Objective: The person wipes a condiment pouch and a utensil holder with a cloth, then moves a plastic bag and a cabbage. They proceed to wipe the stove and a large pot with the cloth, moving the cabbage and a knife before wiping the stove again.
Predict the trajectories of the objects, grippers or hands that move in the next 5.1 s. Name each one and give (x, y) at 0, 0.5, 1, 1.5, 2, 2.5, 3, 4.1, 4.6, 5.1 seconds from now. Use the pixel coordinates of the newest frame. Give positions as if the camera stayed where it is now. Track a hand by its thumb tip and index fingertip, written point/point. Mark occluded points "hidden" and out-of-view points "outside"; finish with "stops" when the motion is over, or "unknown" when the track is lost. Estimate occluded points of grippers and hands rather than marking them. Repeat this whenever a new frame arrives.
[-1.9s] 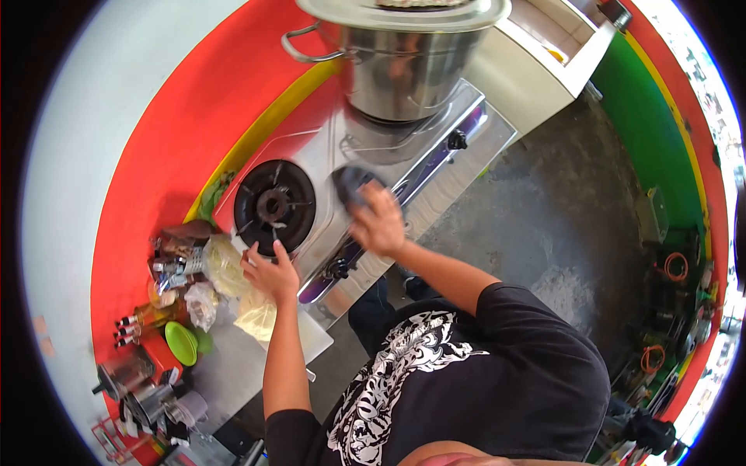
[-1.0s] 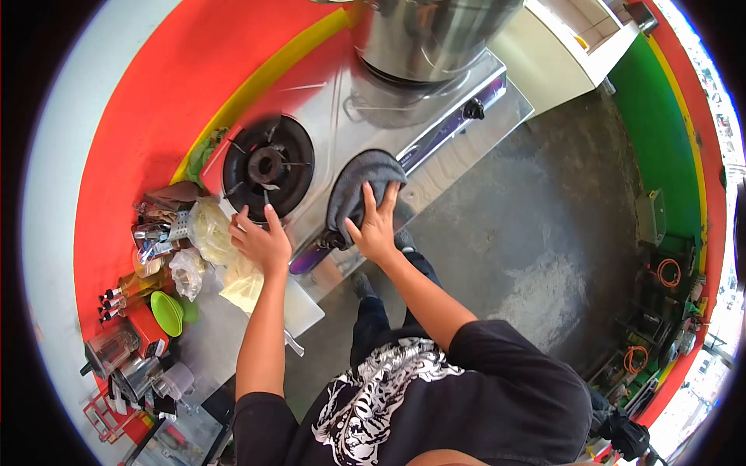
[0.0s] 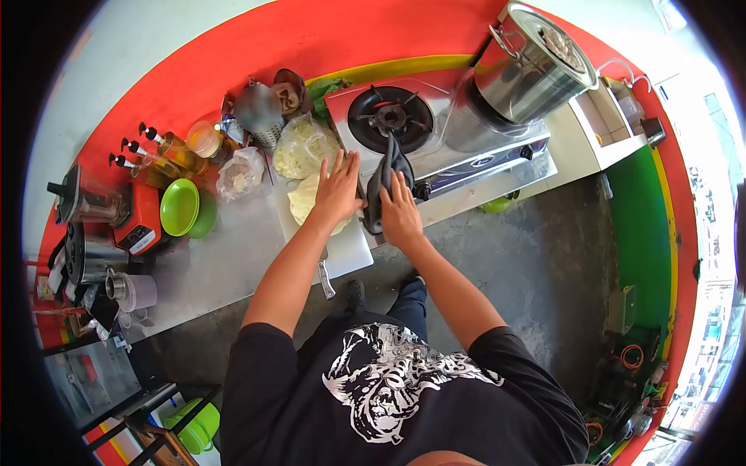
grey and green cloth: (387, 181) (361, 157) (388, 189) (419, 205) (411, 209) (378, 219) (405, 214) (518, 156) (529, 136) (535, 137)
pale cabbage: (315, 204) (321, 204) (324, 202) (324, 205) (324, 205) (324, 206) (326, 206) (332, 199) stops
left hand: (361, 201)/(355, 153) (347, 211)/(329, 172) stops
right hand: (384, 201)/(383, 177) (349, 174)/(347, 154) (375, 214)/(389, 191) (422, 194)/(431, 190) (421, 198)/(432, 194) (394, 195)/(399, 198) (419, 193)/(421, 192) (501, 157)/(513, 148) (516, 143)/(518, 132) (533, 134)/(538, 122)

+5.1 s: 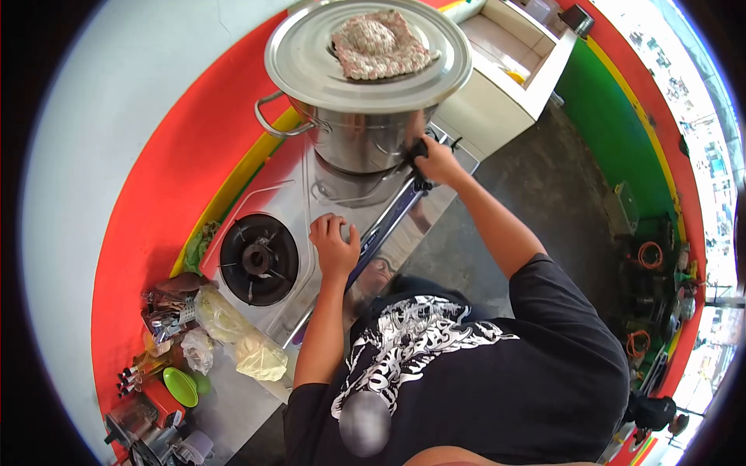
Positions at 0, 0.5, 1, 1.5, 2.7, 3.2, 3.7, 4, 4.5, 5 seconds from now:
grey and green cloth: (424, 160) (435, 135) (409, 106) (429, 118) (378, 82) (447, 91) (408, 81) (424, 78) (421, 68) (418, 89)
left hand: (351, 224)/(345, 220) (347, 222)/(343, 220) (330, 207)/(327, 207) (416, 28)/(400, 5) (413, 45)/(388, 17) (408, 48)/(382, 20) (411, 47)/(384, 18) stops
right hand: (419, 160)/(421, 134) (421, 149)/(424, 122) (410, 115)/(402, 92) (436, 134)/(427, 111) (384, 98)/(375, 91) (455, 79)/(437, 64) (404, 50)/(390, 57) (439, 56)/(414, 60) (427, 40)/(404, 40) (427, 65)/(407, 68)

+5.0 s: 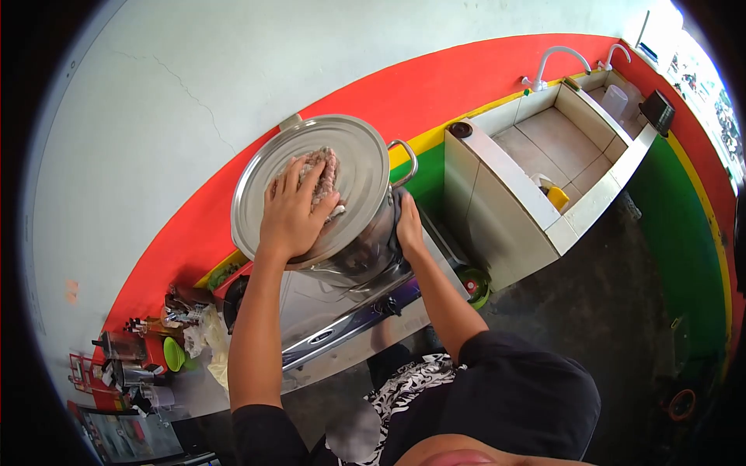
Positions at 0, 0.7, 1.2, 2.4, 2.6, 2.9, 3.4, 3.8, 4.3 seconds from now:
grey and green cloth: (395, 216) (397, 228) (393, 209) (390, 146) (390, 206) (399, 168) (392, 155) (401, 168) (399, 174)
right hand: (406, 191)/(394, 190) (404, 199)/(397, 192) (399, 196)/(397, 179) (371, 151)/(389, 134) (352, 237)/(382, 196) (393, 188)/(392, 157) (361, 111)/(364, 132) (385, 157)/(374, 145) (377, 152)/(379, 150)

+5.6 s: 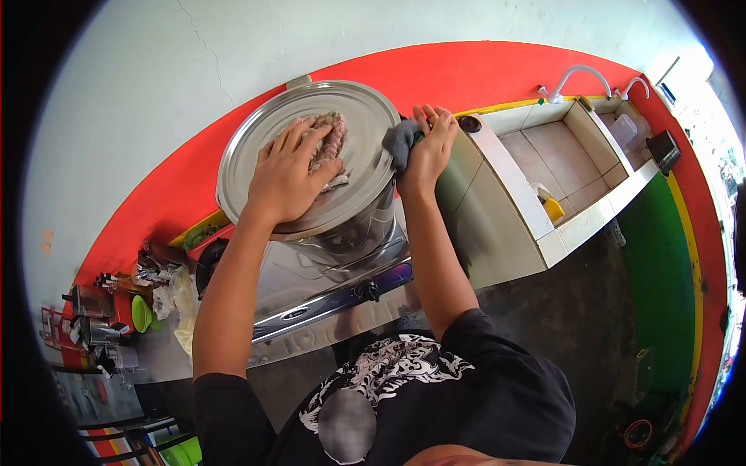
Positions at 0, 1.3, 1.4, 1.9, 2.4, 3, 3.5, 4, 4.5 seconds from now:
grey and green cloth: (402, 142) (369, 240) (367, 247) (393, 237) (381, 266) (370, 301) (382, 337) (381, 287) (293, 267)
right hand: (446, 111)/(429, 103) (349, 244)/(389, 202) (347, 254)/(383, 215) (398, 219)/(401, 219) (381, 252)/(389, 242) (386, 311)/(378, 291) (397, 352)/(407, 326) (465, 263)/(471, 267) (350, 249)/(346, 232)

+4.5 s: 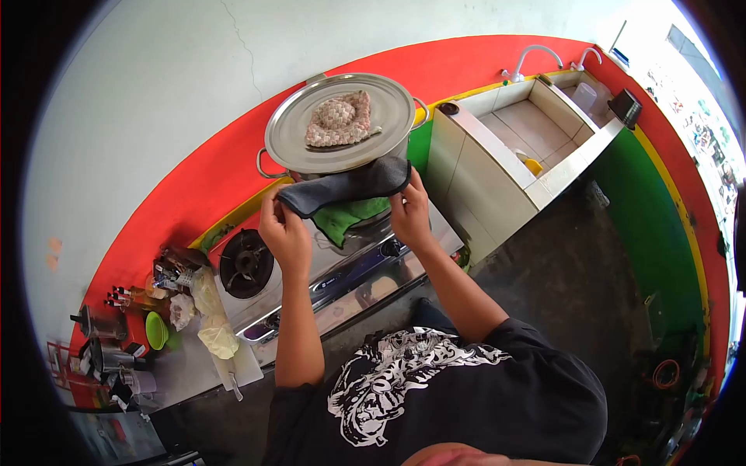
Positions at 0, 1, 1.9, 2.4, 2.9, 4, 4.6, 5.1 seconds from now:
grey and green cloth: (345, 198) (366, 217) (340, 187) (349, 215) (279, 206) (249, 176) (288, 184) (279, 171)
left hand: (289, 194)/(293, 187) (363, 226)/(335, 217) (338, 179)/(295, 175) (330, 205)/(308, 201) (286, 172)/(267, 161) (265, 147)/(260, 133) (279, 151)/(285, 149) (263, 175)/(261, 161)
right hand: (388, 181)/(384, 168) (365, 223)/(376, 205) (354, 183)/(387, 149) (373, 225)/(391, 195) (334, 122)/(340, 98) (326, 147)/(323, 114) (310, 148)/(326, 117) (306, 149)/(323, 115)

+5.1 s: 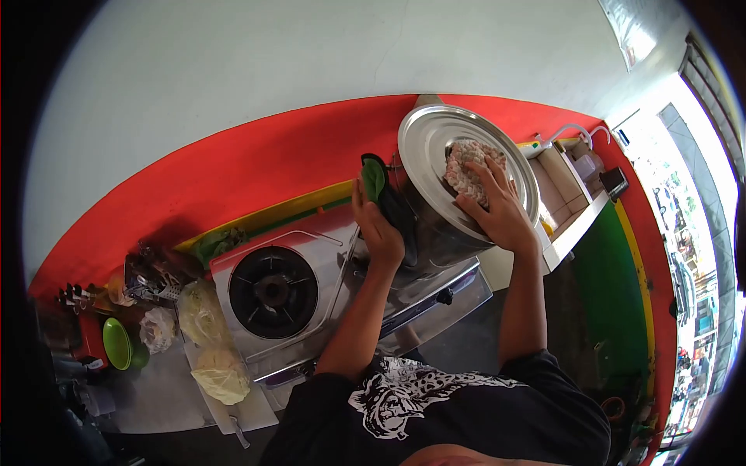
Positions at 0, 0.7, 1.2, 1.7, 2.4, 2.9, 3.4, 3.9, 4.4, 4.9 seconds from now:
grey and green cloth: (387, 200) (384, 189) (385, 195) (382, 191) (407, 248) (436, 199) (409, 172) (422, 134) (433, 145) (452, 190)
pink and white woven pot holder: (474, 171) (469, 169) (469, 170) (474, 171) (478, 172) (490, 167) (507, 176) (514, 167) stops
left hand: (367, 200)/(354, 174) (391, 163)/(392, 161) (375, 168)/(389, 165) (384, 160)/(400, 164) (414, 249)/(415, 229) (449, 178)/(431, 139) (443, 138)/(435, 110) (473, 141)/(501, 117) (460, 139)/(455, 121) (486, 208)/(460, 162)
right hand: (458, 196)/(472, 160) (457, 197)/(464, 161) (457, 195)/(464, 160) (457, 196)/(466, 160) (461, 196)/(471, 161) (478, 195)/(477, 171) (519, 197)/(509, 181) (519, 185)/(520, 176) stops

